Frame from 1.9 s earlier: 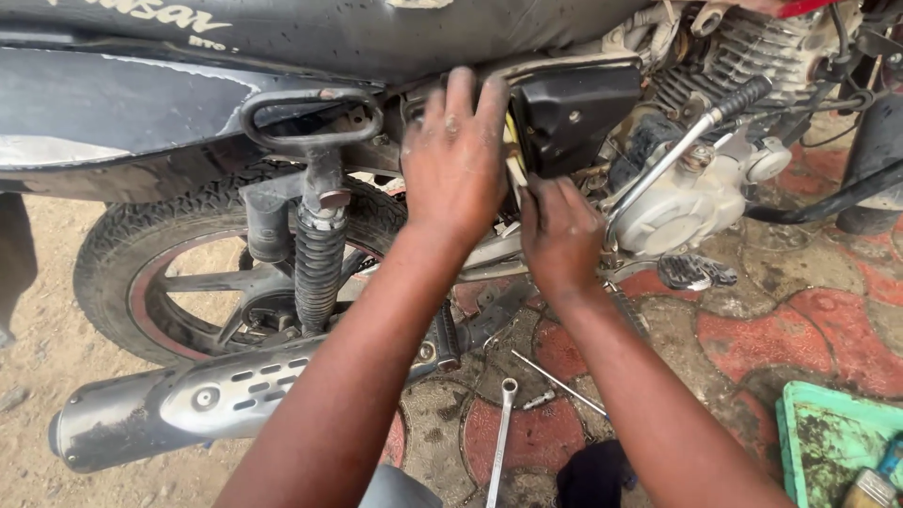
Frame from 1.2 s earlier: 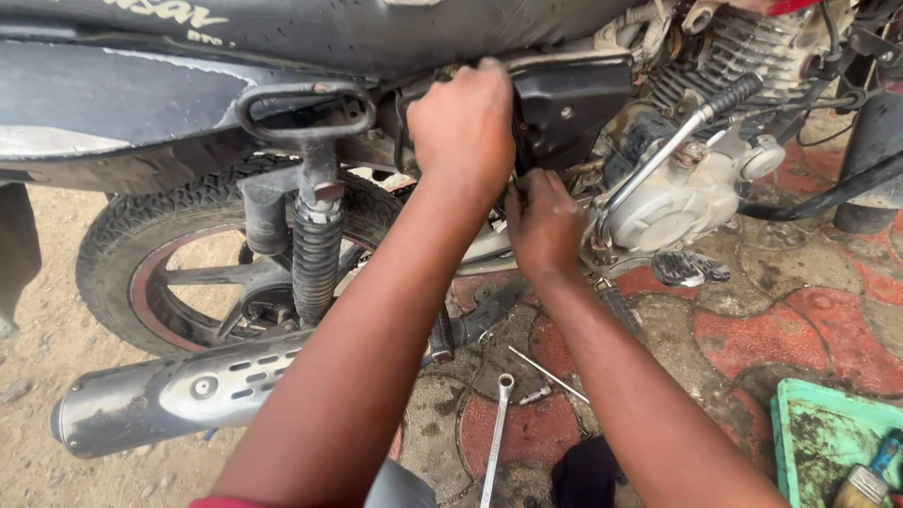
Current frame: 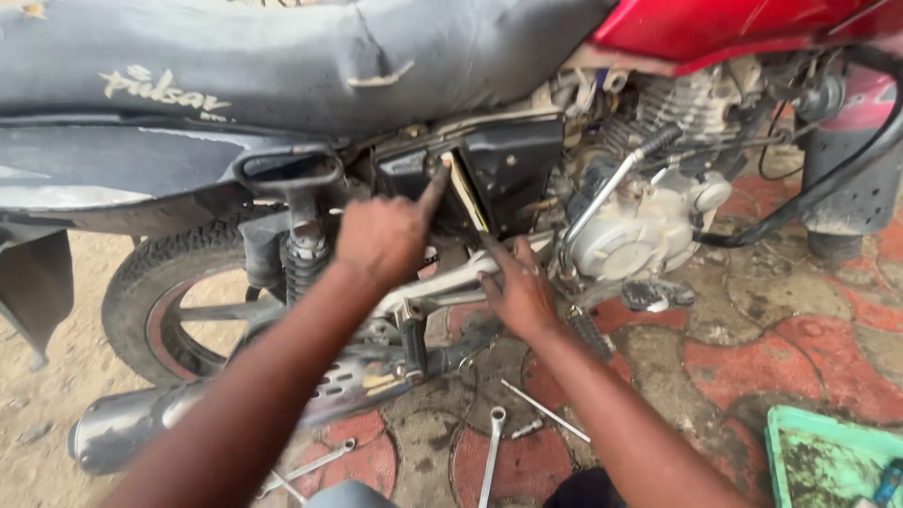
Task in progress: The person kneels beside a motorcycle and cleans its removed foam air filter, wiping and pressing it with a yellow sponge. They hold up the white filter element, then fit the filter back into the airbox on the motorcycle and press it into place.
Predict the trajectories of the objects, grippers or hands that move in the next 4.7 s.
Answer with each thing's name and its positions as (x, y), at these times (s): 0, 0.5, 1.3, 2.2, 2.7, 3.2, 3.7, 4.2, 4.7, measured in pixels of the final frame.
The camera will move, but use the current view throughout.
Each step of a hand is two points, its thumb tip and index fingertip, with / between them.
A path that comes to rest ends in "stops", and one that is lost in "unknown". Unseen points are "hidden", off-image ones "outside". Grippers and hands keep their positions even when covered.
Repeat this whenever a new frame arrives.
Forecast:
white and yellow air filter element: (467, 193) (462, 200) (462, 200) (461, 200) (467, 202) (461, 203) (446, 165) stops
dark navy cloth: (584, 491) (584, 491) (584, 491) (584, 491) (584, 491) (584, 491) (584, 491) (571, 468) (572, 468)
left hand: (410, 223)/(439, 157) (404, 193)/(437, 159) (412, 207)/(442, 177) (410, 197)/(426, 178) (391, 226)/(445, 185) (396, 218)/(439, 182) (538, 467)/(535, 455) (531, 466)/(540, 433) (539, 495)/(561, 451)
right hand: (484, 272)/(487, 230) (481, 284)/(481, 237) (478, 284)/(484, 241) (476, 291)/(483, 241) (470, 297)/(492, 240) (472, 297)/(486, 243) (618, 453)/(615, 462) (644, 451)/(651, 452) (581, 413)/(608, 403)

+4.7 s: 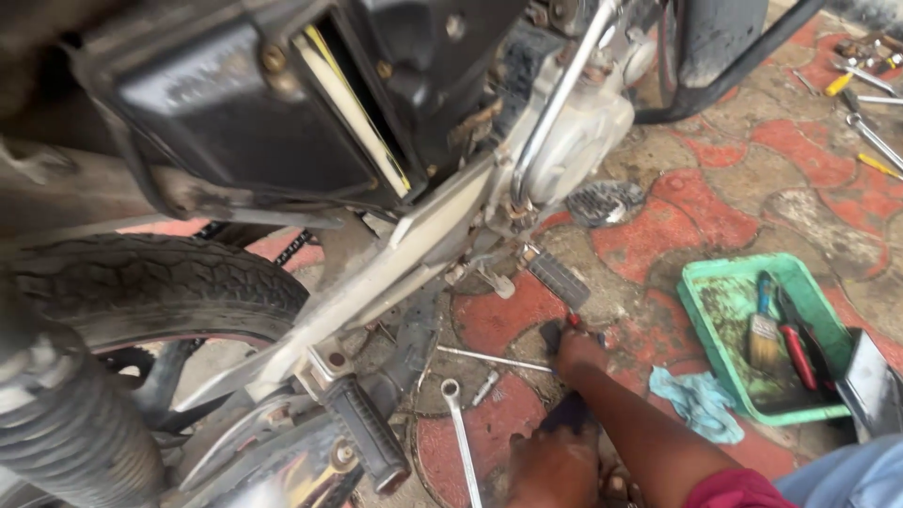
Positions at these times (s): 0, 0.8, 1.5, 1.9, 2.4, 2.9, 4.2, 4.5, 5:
dark navy cloth: (567, 418) (567, 418) (567, 418) (565, 437) (587, 381) (542, 487) (542, 383) (526, 373) (499, 367)
narrow black plastic airbox cover: (555, 337) (599, 356) (531, 425) (490, 444) (533, 447) (499, 452) (530, 438) (528, 434) (500, 416)
left hand: (596, 491)/(586, 426) (590, 427)/(565, 372) (531, 405)/(527, 376) (495, 389)/(473, 371) (526, 404)/(506, 386) (475, 410)/(496, 376) (497, 367)/(543, 355) (501, 375)/(541, 363) (470, 368)/(505, 351)
right hand: (550, 359)/(567, 336) (629, 341)/(601, 334) (567, 489)/(552, 484) outside/(550, 430) (604, 369)/(602, 343) outside/(532, 457) (546, 366)/(548, 347) (529, 374)/(521, 359) (501, 368)/(507, 344)

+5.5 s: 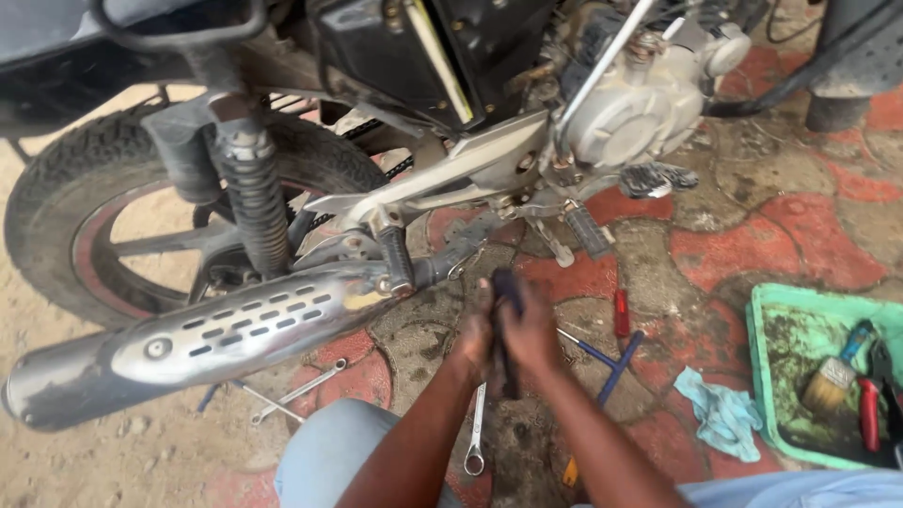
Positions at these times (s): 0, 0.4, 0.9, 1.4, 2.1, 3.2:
dark navy cloth: (506, 301) (489, 333) (531, 305) (521, 312) (520, 305) (543, 394)
narrow black plastic airbox cover: (502, 347) (511, 350) (523, 353) (514, 344) (510, 354) (525, 358)
left hand: (485, 290)/(525, 302) (479, 280)/(495, 278) (518, 278)/(543, 298) (494, 264)/(526, 266) (488, 287)/(539, 317) (496, 304)/(527, 314)
right hand: (507, 301)/(518, 278) (479, 318)/(490, 306) (526, 290)/(521, 284) (502, 299)/(510, 289) (506, 294)/(518, 295) (531, 388)/(542, 372)

